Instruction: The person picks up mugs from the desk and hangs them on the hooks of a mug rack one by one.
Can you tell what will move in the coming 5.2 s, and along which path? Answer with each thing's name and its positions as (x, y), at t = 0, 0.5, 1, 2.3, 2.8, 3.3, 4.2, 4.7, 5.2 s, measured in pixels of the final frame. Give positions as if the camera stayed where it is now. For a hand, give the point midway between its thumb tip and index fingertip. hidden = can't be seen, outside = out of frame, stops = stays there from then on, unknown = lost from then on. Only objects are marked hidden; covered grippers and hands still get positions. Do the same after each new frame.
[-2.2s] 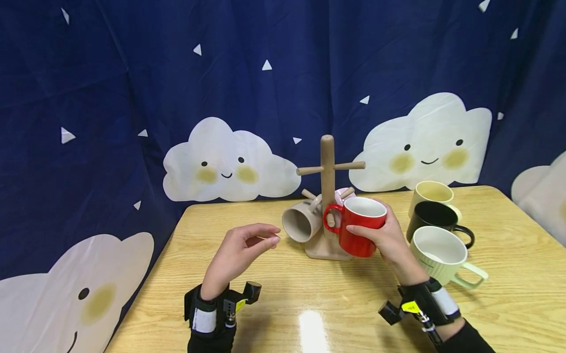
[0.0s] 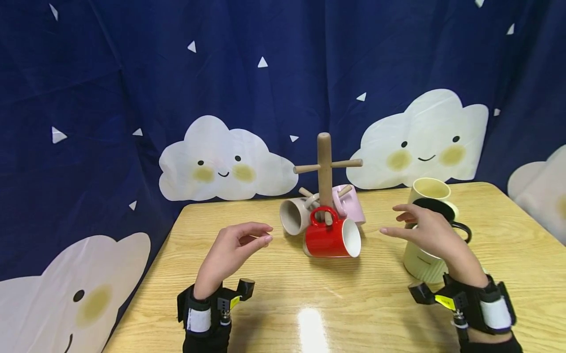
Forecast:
pale green ribbed mug: (425, 261) (425, 261) (433, 254) (335, 226) (322, 248) (312, 256) (303, 251) (285, 237) (270, 212)
left hand: (275, 234) (275, 235) (273, 234) (281, 234) (292, 231) (292, 225) (309, 234) (288, 223) (269, 204)
right hand: (390, 218) (451, 235) (464, 270) (370, 228) (357, 239) (348, 245) (372, 226) (414, 212) (408, 211)

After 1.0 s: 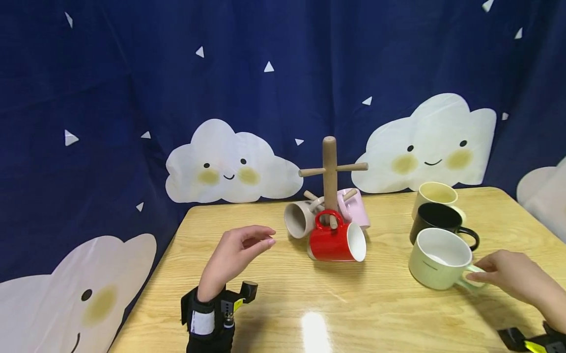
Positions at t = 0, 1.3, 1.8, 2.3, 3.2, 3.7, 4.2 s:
pale green ribbed mug: (440, 259) (341, 229) (328, 251) (318, 259) (308, 254) (290, 240) (275, 215)
left hand: (278, 237) (286, 237) (297, 234) (297, 227) (314, 237) (293, 226) (274, 207)
right hand: (472, 276) (375, 231) (363, 242) (353, 249) (377, 230) (420, 216) (414, 215)

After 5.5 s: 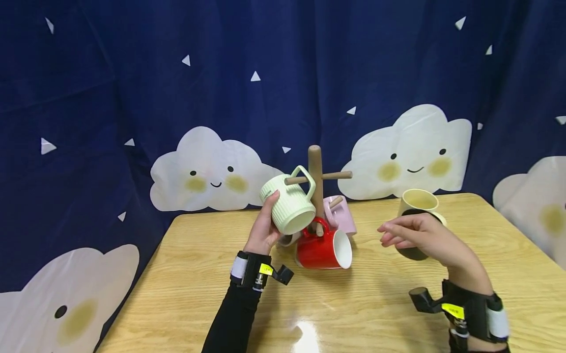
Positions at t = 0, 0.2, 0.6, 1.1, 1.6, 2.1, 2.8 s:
left hand: (284, 193) (287, 195) (288, 198) (267, 211) (250, 220) (267, 240) unknown

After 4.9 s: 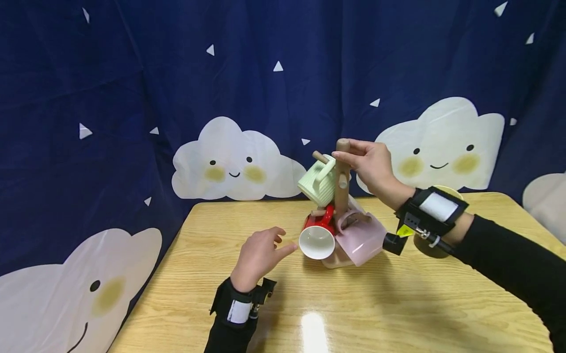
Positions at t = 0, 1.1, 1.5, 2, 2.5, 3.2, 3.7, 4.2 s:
black mug: (432, 245) (432, 245) (442, 231) (441, 231) (447, 216) (359, 230) (347, 236) (338, 245)
left hand: (293, 241) (293, 242) (294, 243) (295, 244) (294, 243) (296, 244) (302, 242) (310, 227)

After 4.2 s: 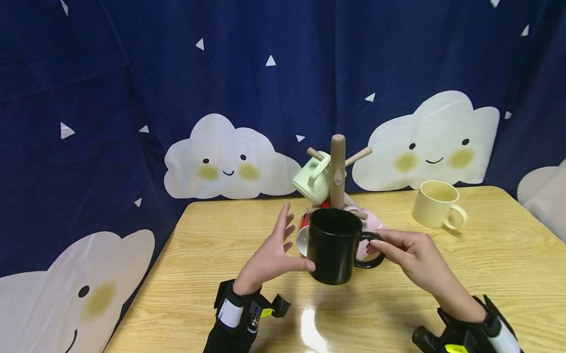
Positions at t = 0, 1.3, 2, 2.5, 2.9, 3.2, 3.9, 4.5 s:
black mug: (333, 246) (313, 237) (318, 203) (319, 203) (326, 207) stops
left hand: (306, 226) (318, 228) (319, 197) (322, 195) (325, 198) (314, 201) (279, 202) (260, 204)
right hand: (372, 241) (415, 206) (419, 205) (416, 206) (411, 208) unknown

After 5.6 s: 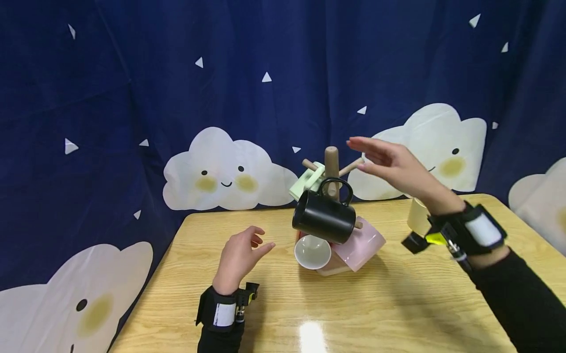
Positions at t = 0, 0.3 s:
right hand: (356, 158) (330, 152)

